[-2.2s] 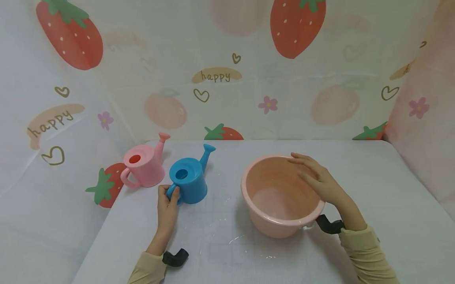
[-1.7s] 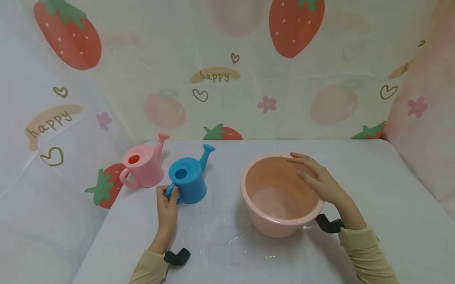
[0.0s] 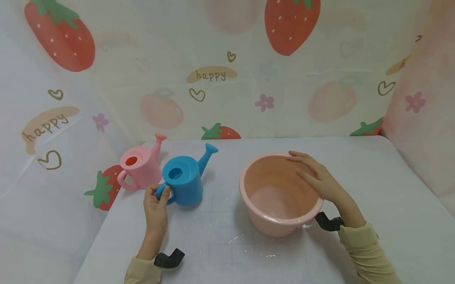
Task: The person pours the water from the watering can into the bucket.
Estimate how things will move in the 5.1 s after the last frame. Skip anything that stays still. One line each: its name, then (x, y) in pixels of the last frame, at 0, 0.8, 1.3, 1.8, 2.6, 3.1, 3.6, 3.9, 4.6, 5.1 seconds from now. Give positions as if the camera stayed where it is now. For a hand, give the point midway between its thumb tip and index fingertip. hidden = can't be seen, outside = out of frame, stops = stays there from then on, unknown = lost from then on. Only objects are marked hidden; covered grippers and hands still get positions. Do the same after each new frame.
blue watering can: (183, 181) (188, 184) (194, 191) (200, 193) (205, 194) (206, 192) stops
left hand: (168, 183) (167, 185) (171, 189) (176, 191) (182, 188) (182, 186) (183, 184) (182, 183) stops

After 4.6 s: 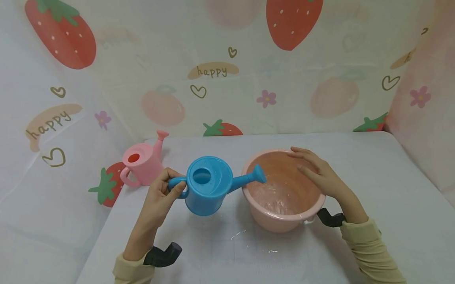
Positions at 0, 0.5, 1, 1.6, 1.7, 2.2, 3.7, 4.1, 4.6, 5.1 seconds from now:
left hand: (185, 178) (185, 177) (185, 175) (186, 174) (186, 174) (186, 173) (188, 169) (189, 168) stops

